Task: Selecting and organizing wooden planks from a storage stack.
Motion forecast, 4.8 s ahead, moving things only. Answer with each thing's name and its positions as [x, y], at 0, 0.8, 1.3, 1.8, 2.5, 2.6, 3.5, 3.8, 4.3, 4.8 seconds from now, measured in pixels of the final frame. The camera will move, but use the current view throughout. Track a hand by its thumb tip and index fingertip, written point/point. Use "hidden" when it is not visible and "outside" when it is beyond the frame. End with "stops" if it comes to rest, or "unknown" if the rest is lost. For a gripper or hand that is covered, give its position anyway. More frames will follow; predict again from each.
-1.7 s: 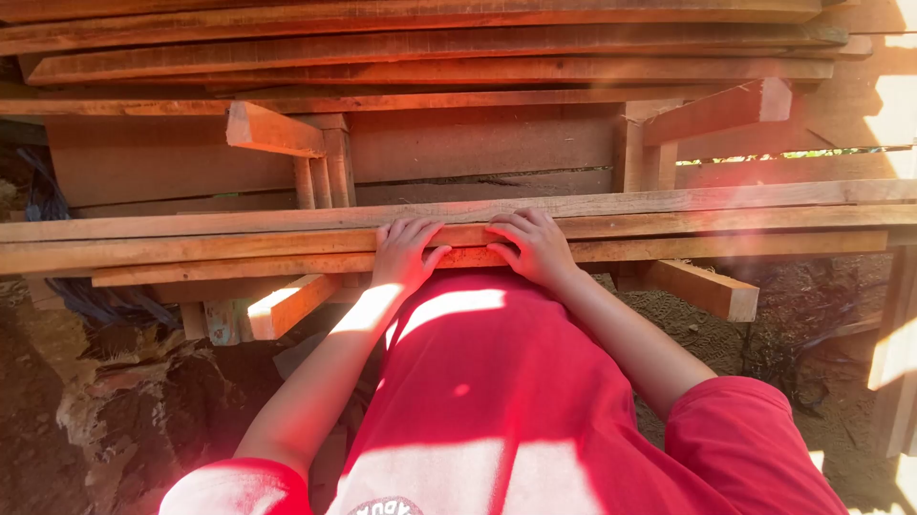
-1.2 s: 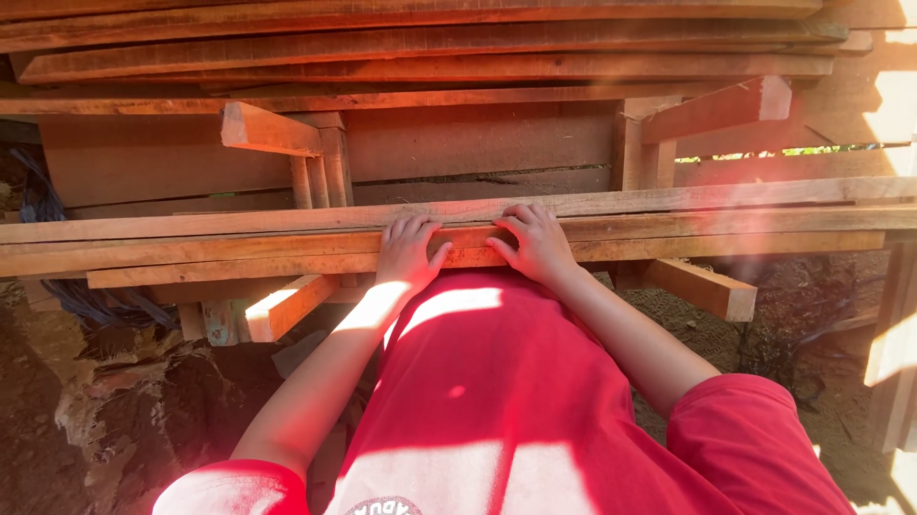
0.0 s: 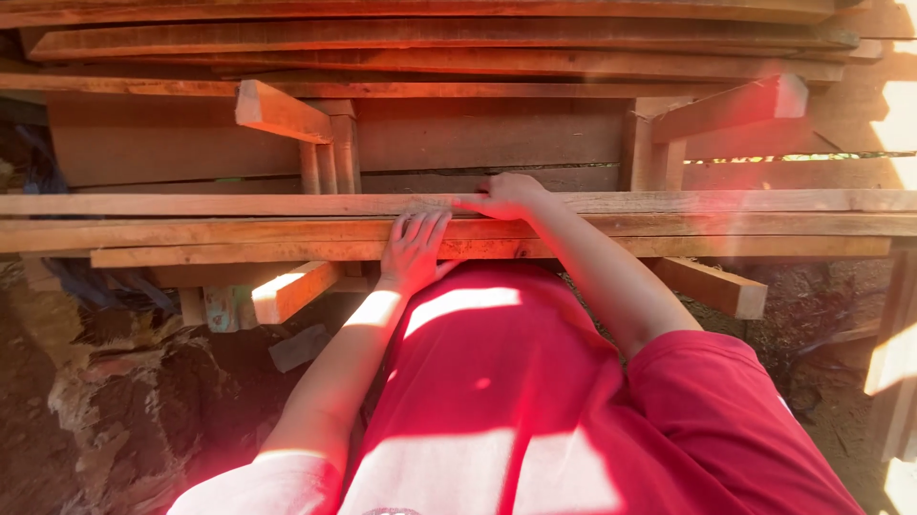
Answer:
long thin wooden plank: [437, 89] [437, 89] [437, 89] [437, 89] [437, 89] [437, 89] [459, 74] [458, 39] [465, 42] [482, 37]
left hand: [459, 259]/[450, 211] [454, 259]/[447, 211] [464, 256]/[450, 212] [463, 257]/[451, 212] [466, 261]/[453, 213] [469, 255]/[453, 212] [389, 106]/[385, 87] [382, 80]/[378, 50] [385, 82]/[378, 62] [397, 76]/[385, 50]
right hand: [453, 202]/[485, 198] [477, 201]/[482, 190] [475, 202]/[490, 199] [478, 202]/[486, 192] [471, 205]/[494, 206] [474, 206]/[499, 207] [525, 90]/[530, 74] [533, 64]/[542, 44] [504, 66]/[527, 37] [525, 65]/[591, 68]

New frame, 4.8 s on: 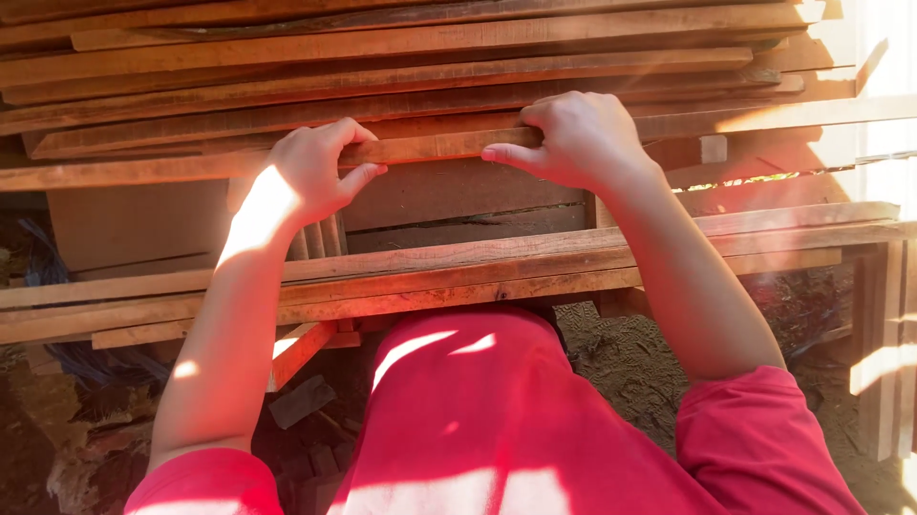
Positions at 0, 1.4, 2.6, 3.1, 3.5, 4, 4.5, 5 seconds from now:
long thin wooden plank: [444, 146] [460, 202] [450, 255] stops
left hand: [378, 169]/[367, 149] [460, 267]/[424, 193] [456, 295]/[432, 245] stops
right hand: [486, 153]/[543, 147] [451, 203]/[460, 193] [454, 267]/[457, 243] [461, 271]/[467, 247] [458, 268]/[467, 243] [458, 268]/[467, 241] [457, 262]/[460, 230] [464, 267]/[478, 244]

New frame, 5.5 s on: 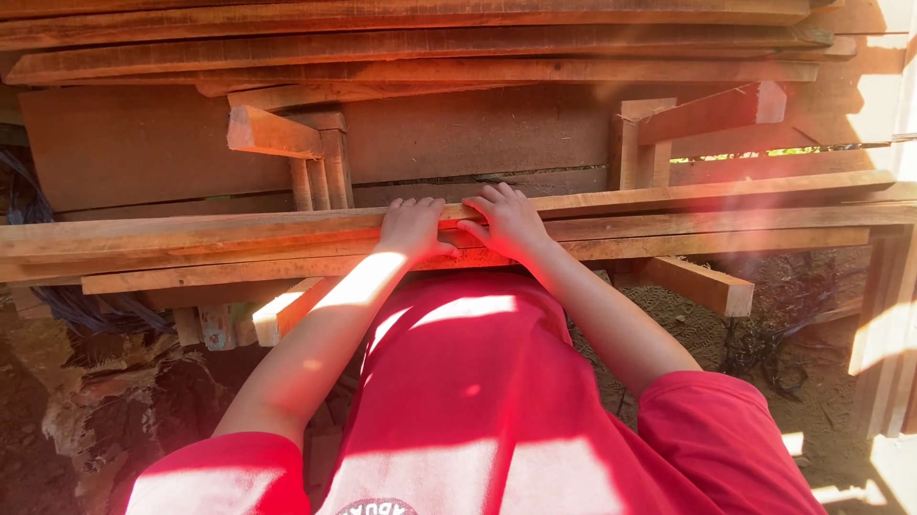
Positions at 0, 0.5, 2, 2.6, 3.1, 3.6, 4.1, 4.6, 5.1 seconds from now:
bundle of long wooden planks: [458, 249] [458, 249] [458, 249] [471, 236] [472, 230] [471, 227] stops
long thin wooden plank: [451, 215] [455, 212] [458, 161] stops
left hand: [451, 253]/[441, 205] [445, 225]/[442, 203] [451, 246]/[431, 201] [427, 274]/[427, 225] [423, 249]/[427, 197] [431, 251]/[426, 200] [431, 249]/[427, 200] [431, 249]/[429, 199] [448, 244]/[434, 196]
right hand: [461, 223]/[468, 202] [461, 223]/[469, 201] [470, 176]/[474, 150] [516, 268]/[518, 218] [515, 245]/[520, 192] [513, 245]/[519, 192] [515, 244]/[519, 191] [516, 245]/[519, 190] [502, 242]/[518, 189]

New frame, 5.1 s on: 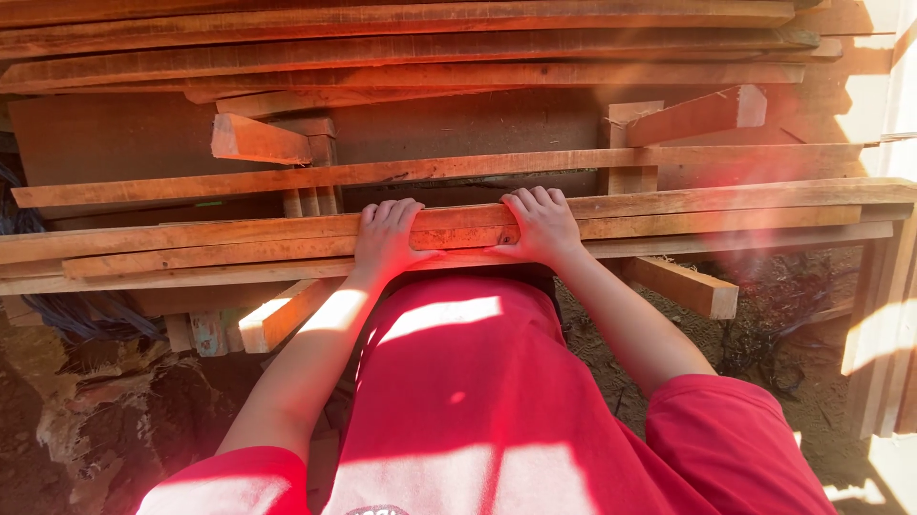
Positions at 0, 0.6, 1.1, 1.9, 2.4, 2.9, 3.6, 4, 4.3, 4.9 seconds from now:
long thin wooden plank: [451, 167] [451, 167] [450, 162] [462, 250] [453, 258] [455, 253] stops
left hand: [437, 252]/[423, 204] [439, 237]/[420, 204] [395, 183]/[393, 161] [396, 272]/[395, 241] [405, 275]/[401, 249] [412, 273]/[405, 248] [423, 248]/[407, 201] [423, 249]/[406, 205] [416, 265]/[408, 200] [415, 261]/[409, 198]
right hand: [490, 250]/[505, 197] [489, 212]/[500, 194] [496, 176]/[499, 147] [511, 258]/[515, 233] [502, 264]/[502, 242] [500, 258]/[505, 243] [495, 243]/[506, 190] [494, 242]/[506, 192] [500, 266]/[503, 193] [438, 188]/[478, 198]

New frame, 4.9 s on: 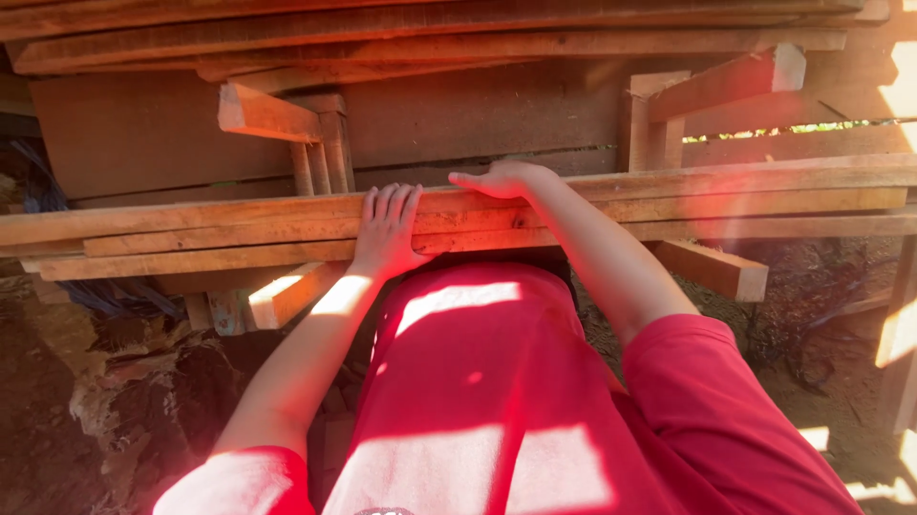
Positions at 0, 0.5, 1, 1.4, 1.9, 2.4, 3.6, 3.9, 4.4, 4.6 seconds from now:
bundle of long wooden planks: [473, 217] [457, 214] [454, 213] [465, 219] [469, 223] [472, 224] [467, 217] [479, 218] stops
left hand: [426, 250]/[419, 186] [423, 249]/[416, 184] [423, 247]/[414, 183] [420, 258]/[416, 190] [423, 261]/[422, 194] [439, 268]/[436, 186] [508, 212]/[477, 186] [528, 213]/[499, 196] [539, 236]/[520, 179] [551, 236]/[533, 183]
right hand: [449, 174]/[490, 185] [426, 172]/[456, 185] [438, 219]/[470, 195] [501, 260]/[501, 173] [515, 262]/[503, 179] [516, 260]/[504, 188] [542, 252]/[540, 174] [548, 249]/[541, 176] [574, 245]/[611, 229] [602, 225]/[624, 248]

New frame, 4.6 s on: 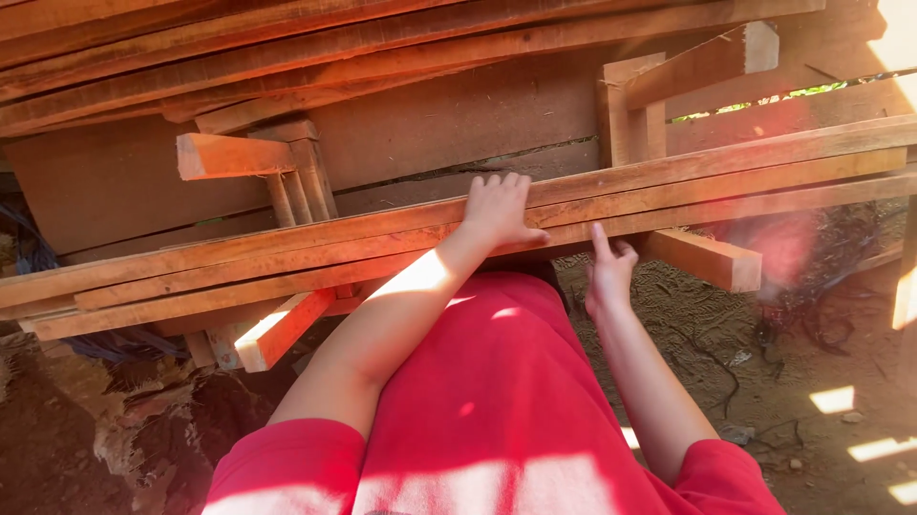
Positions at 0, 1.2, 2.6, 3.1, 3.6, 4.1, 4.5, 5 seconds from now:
bundle of long wooden planks: [473, 229] [495, 212] [438, 250] [478, 236] [466, 248] [469, 188] stops
long thin wooden plank: [480, 250] [495, 239] [437, 272] [472, 260] [465, 271] [464, 214] stops
left hand: [545, 239]/[522, 185] [499, 227]/[501, 209] [366, 251]/[380, 265] [358, 249]/[375, 253] [355, 257]/[371, 259] [341, 199]/[361, 210] [340, 198]/[363, 210] [427, 244]/[418, 228]
right hand: [597, 224]/[623, 242] [540, 251]/[552, 263] [454, 261]/[450, 218] [614, 233]/[610, 253] [617, 216]/[591, 216] [627, 148]/[597, 159] [629, 144]/[596, 151] [503, 266]/[506, 234]

